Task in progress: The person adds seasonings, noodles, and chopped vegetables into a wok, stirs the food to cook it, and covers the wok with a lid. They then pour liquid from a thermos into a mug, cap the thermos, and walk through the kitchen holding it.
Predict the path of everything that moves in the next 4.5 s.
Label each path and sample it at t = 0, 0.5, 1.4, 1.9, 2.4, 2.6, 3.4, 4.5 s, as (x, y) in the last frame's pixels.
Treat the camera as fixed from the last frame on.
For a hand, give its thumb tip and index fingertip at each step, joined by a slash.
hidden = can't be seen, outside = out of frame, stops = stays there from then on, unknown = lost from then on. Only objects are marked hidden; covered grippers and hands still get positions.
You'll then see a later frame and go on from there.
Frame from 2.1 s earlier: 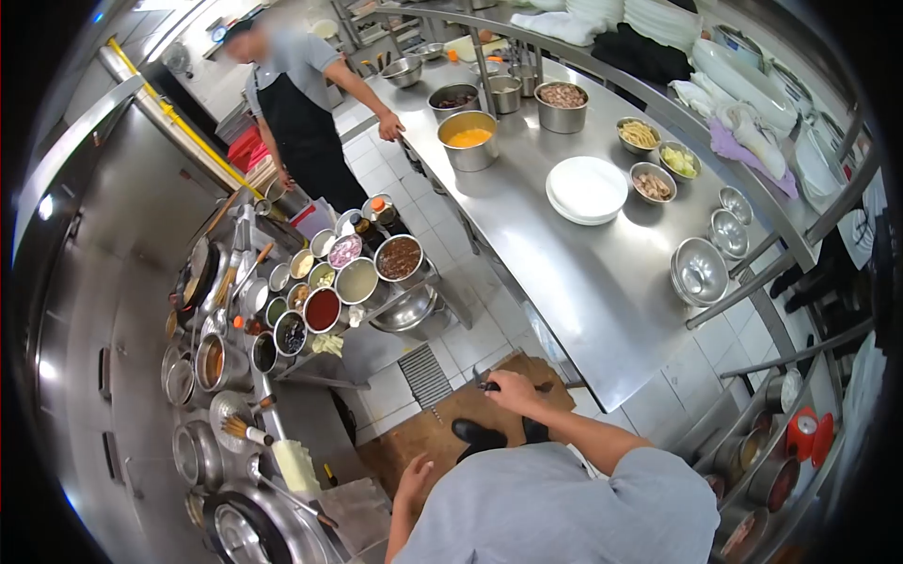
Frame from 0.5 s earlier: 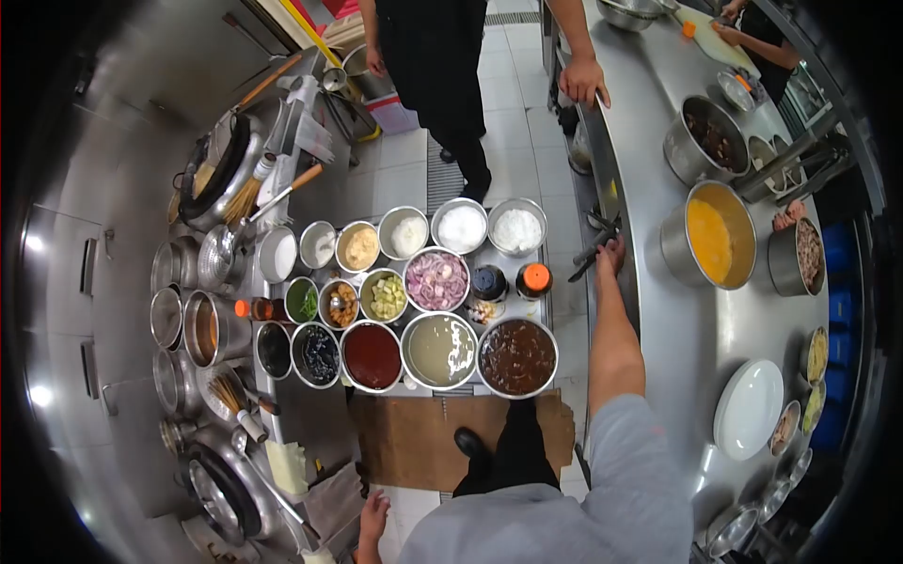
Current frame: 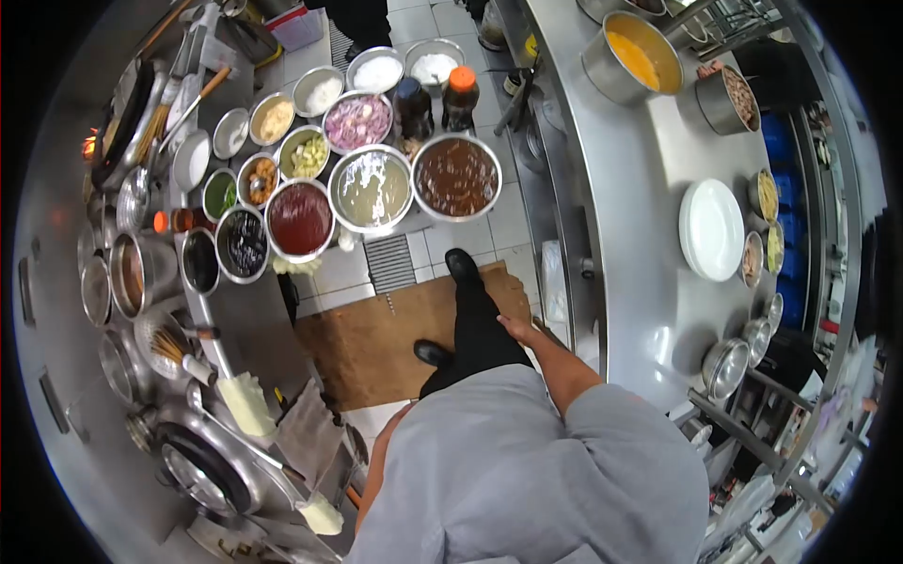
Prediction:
steel mug with black handle: hidden hidden (429, 430) (350, 545) outside outside hidden (532, 357)
round steel mug lid with black underside: hidden hidden (402, 466) outside outside outside (363, 563) (427, 518)
left hand: (413, 407)/(412, 398) (374, 446)/(370, 439) (408, 469)/(386, 457) outside outside outside outside/(349, 562) (409, 518)/(412, 511)
right hand: (495, 317)/(496, 316) (575, 275)/(578, 274) (414, 426)/(411, 418) (353, 545)/(352, 539) outside outside unknown

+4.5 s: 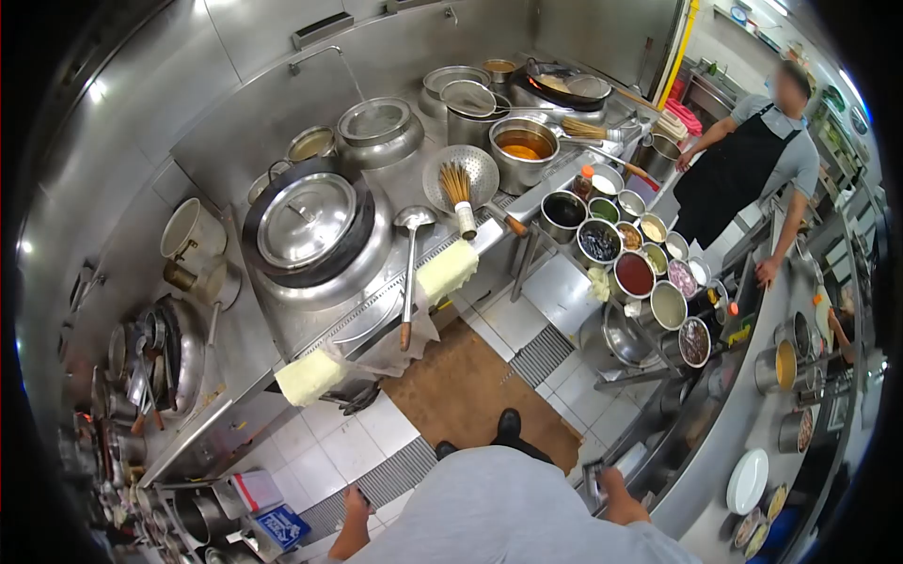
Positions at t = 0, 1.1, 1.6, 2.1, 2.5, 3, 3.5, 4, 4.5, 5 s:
steel mug with black handle: (595, 481) (473, 159) (390, 86) (378, 87) (369, 89) (439, 111) (676, 439) (681, 535) stops
round steel mug lid with black underside: (361, 498) (303, 362) hidden hidden hidden (294, 277) (553, 316) (705, 482) (695, 477) (695, 477)
left hand: (355, 479)/(357, 479) (305, 345)/(279, 341) (316, 378)/(296, 388) unknown
right hand: (593, 476)/(602, 474) (486, 151)/(489, 152) (398, 82)/(400, 83) unknown

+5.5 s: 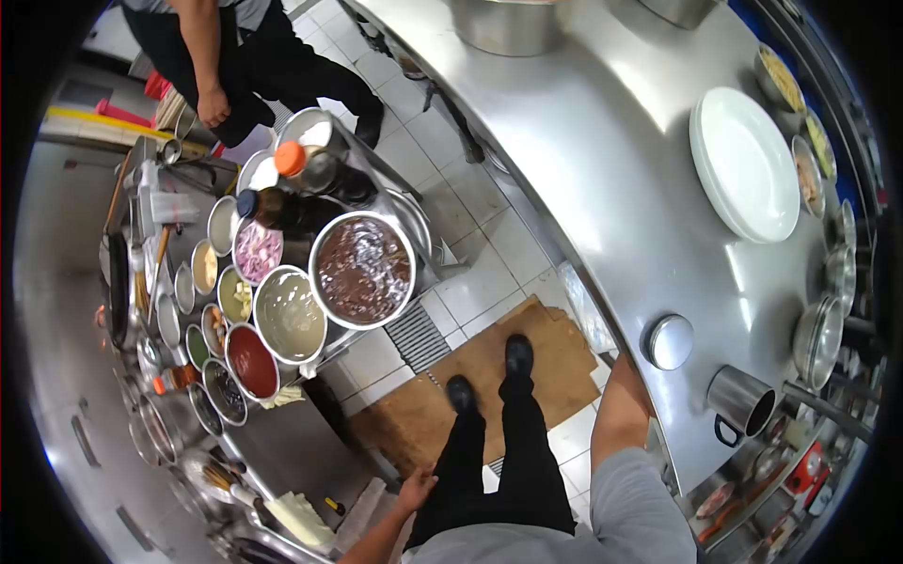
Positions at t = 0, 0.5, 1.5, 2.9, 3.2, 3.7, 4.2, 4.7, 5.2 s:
steel thermos bottle: hidden (565, 301) outside outside (728, 523) (723, 529) (758, 475) stops
steel thermos cap: hidden (553, 294) hidden outside hidden (723, 531) (558, 441) (469, 421) (481, 424)
left hand: (436, 476)/(428, 463) (449, 461)/(442, 453) unknown
right hand: (609, 318)/(628, 321) (576, 314)/(615, 306) unknown

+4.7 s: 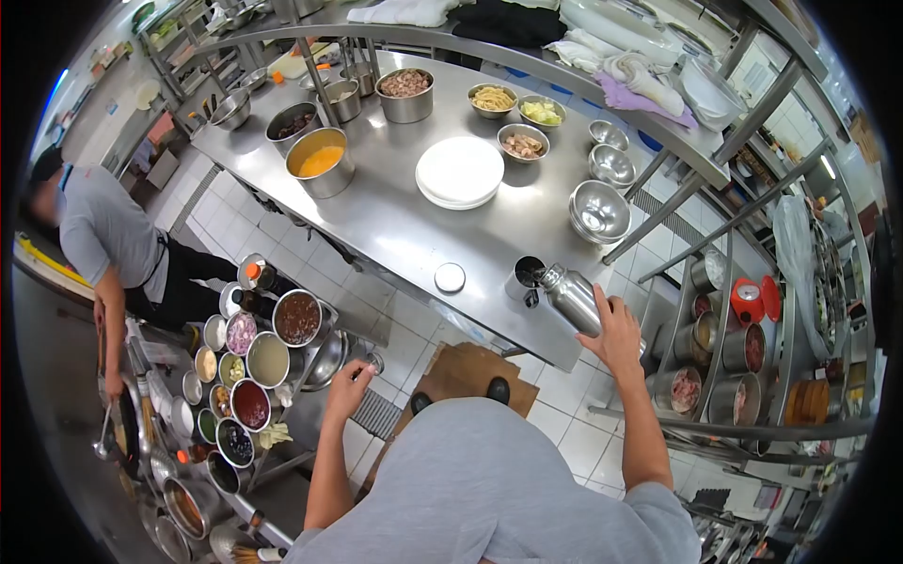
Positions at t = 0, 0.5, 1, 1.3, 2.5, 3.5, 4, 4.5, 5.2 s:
steel mug with black handle: (525, 278) (525, 278) (525, 278) (525, 278) (525, 278) (525, 278) (528, 279) (534, 303) (527, 401)
round steel mug lid with black underside: (450, 278) (450, 278) (450, 278) (450, 278) (450, 278) (450, 278) (450, 278) (457, 283) (337, 325)
steel thermos bottle: (578, 302) (582, 302) (585, 301) (585, 299) (581, 289) (587, 302) (589, 282) stops
steel thermos cap: (368, 365) (373, 361) (380, 362) (377, 362) (556, 280) (613, 273) stops
left hand: (371, 366)/(371, 371) (375, 362)/(376, 371) (380, 363)/(380, 371) (379, 364)/(377, 372) (561, 289)/(551, 286) (632, 285)/(633, 268) (463, 273)/(454, 246) (465, 298)/(476, 267) (316, 316)/(340, 313)
right hand: (584, 335)/(599, 283) (588, 334)/(602, 281) (592, 334)/(605, 280) (593, 332)/(604, 279) (560, 308)/(602, 285) (567, 302)/(604, 282) (528, 302)/(536, 297) (544, 322)/(540, 332) (587, 420)/(588, 396)

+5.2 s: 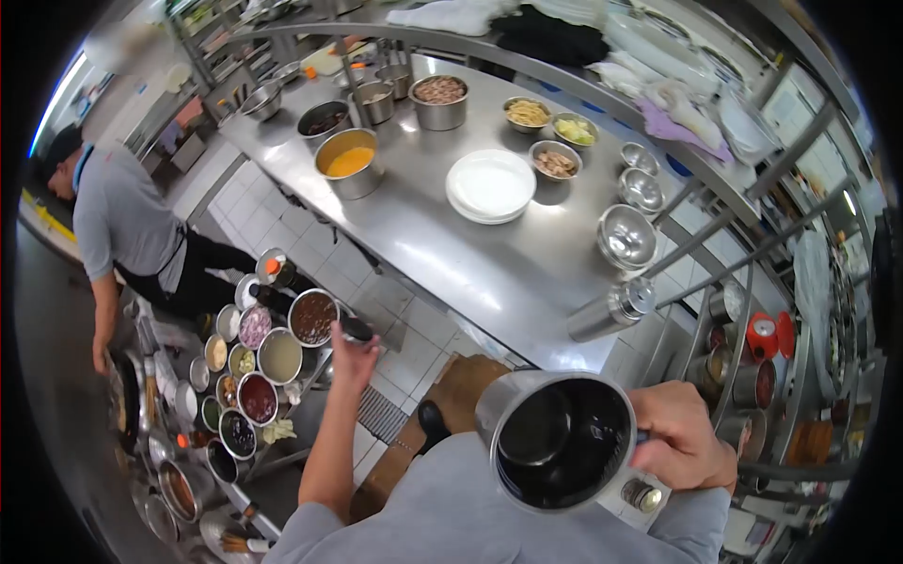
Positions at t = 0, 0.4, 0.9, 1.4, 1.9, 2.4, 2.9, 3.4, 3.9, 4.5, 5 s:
steel mug with black handle: (556, 437) (403, 488) (273, 446) (264, 443) (296, 475) (456, 538) (574, 473) (605, 503) (400, 497) (391, 356) (446, 330)
round steel mug lid with black underside: (356, 330) (245, 382) (217, 383) (196, 365) (207, 355) (244, 350) (277, 361) (274, 372) (206, 448) (365, 346) (449, 324)
left hand: (335, 319)/(359, 318) (221, 386)/(245, 365) (197, 392)/(203, 371) (174, 371)/(190, 342) (216, 372)/(171, 339) (270, 374)/(223, 343) (307, 383)/(252, 353) (308, 404)/(243, 367) (268, 508)/(143, 452) (381, 373)/(379, 325) (403, 403)/(395, 378)
right hand: (612, 460)/(613, 434) outside/(489, 507) (288, 515)/(313, 457) (291, 534)/(310, 487) (321, 514)/outside outside (647, 559)/(681, 467) outside/(736, 545) outside (402, 361)/(412, 356) (451, 337)/(453, 340)

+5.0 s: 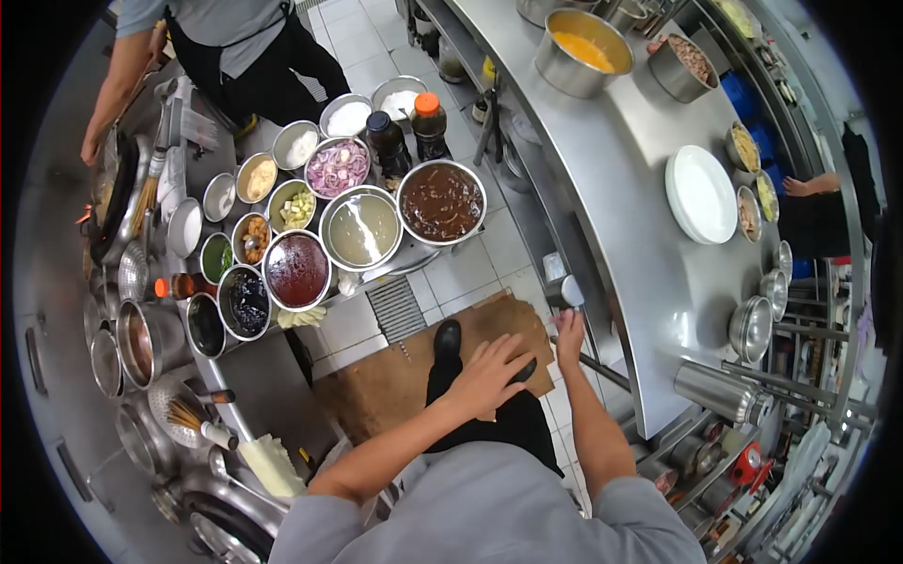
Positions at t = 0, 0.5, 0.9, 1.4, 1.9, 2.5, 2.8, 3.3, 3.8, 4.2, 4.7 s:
steel thermos bottle: (717, 391) (717, 391) (717, 391) (710, 396) (700, 418) (757, 370) (794, 319) (779, 329) (773, 383) (784, 399) (789, 418)
steel thermos cap: (756, 406) (756, 406) (756, 406) (746, 419) (756, 451) (811, 389) (836, 341) (797, 327) (790, 388) (797, 405) (801, 421)
left hand: (522, 384)/(531, 351) (495, 399)/(502, 379) (676, 444)/(706, 426) (742, 448)/(769, 433) (752, 469)/(771, 459) (810, 403)/(823, 390) (837, 357)/(849, 338) (838, 331)/(841, 324) (836, 352)/(835, 355) (835, 385)/(834, 383) (823, 402)/(823, 404)
right hand: (569, 307)/(564, 308) (577, 302)/(582, 304) (554, 464)/(555, 462) (597, 485)/(596, 481) (731, 422)/(720, 414) (779, 358)/(773, 350) (809, 318)/(803, 313) (805, 335)/(802, 329) (792, 392)/(795, 383) (800, 409)/(803, 403) (801, 432)/(802, 426)

